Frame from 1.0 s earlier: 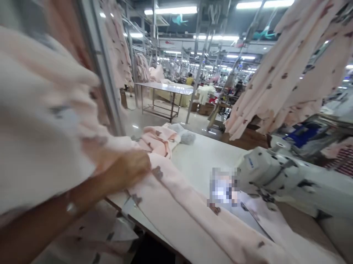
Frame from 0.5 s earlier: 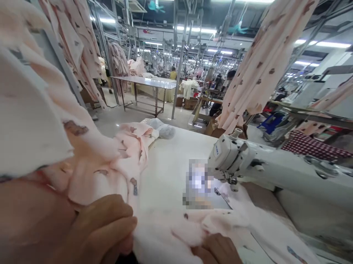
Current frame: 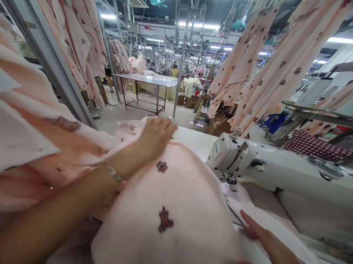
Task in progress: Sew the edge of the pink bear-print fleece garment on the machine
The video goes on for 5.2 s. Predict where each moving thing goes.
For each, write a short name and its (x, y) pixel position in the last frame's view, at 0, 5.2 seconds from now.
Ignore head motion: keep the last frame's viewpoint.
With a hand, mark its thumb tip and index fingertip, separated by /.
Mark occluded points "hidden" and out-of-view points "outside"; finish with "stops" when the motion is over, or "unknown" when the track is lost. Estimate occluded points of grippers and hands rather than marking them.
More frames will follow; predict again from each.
pink bear-print fleece garment: (149, 187) (154, 169)
left hand: (172, 137)/(173, 137) (199, 191)/(200, 180)
right hand: (222, 188)/(218, 191) (214, 218)/(206, 216)

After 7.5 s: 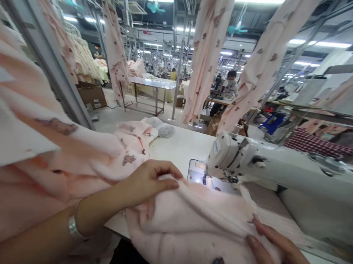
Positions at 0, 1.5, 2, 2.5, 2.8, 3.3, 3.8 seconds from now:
pink bear-print fleece garment: (154, 205) (143, 176) (149, 174) (154, 176) (157, 175) (153, 176) (150, 171)
left hand: (178, 185)/(181, 175) (202, 197)/(199, 191) (211, 210)/(208, 188) (218, 209)/(213, 205) (210, 242)/(217, 240) (208, 252)/(209, 255) (215, 251)/(206, 230)

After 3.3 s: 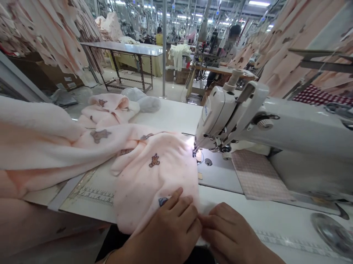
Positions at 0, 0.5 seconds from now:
left hand: (195, 223)/(197, 225) (202, 222)/(194, 203)
right hand: (211, 230)/(202, 236) (204, 214)/(197, 212)

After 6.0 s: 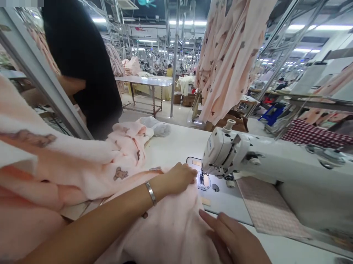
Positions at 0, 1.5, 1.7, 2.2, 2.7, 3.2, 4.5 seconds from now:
left hand: (192, 180)/(190, 182) (166, 244)/(176, 231) (168, 236)/(175, 235) (184, 210)/(190, 210) (185, 216)/(195, 211) (195, 198)/(198, 195) (201, 196)/(200, 194)

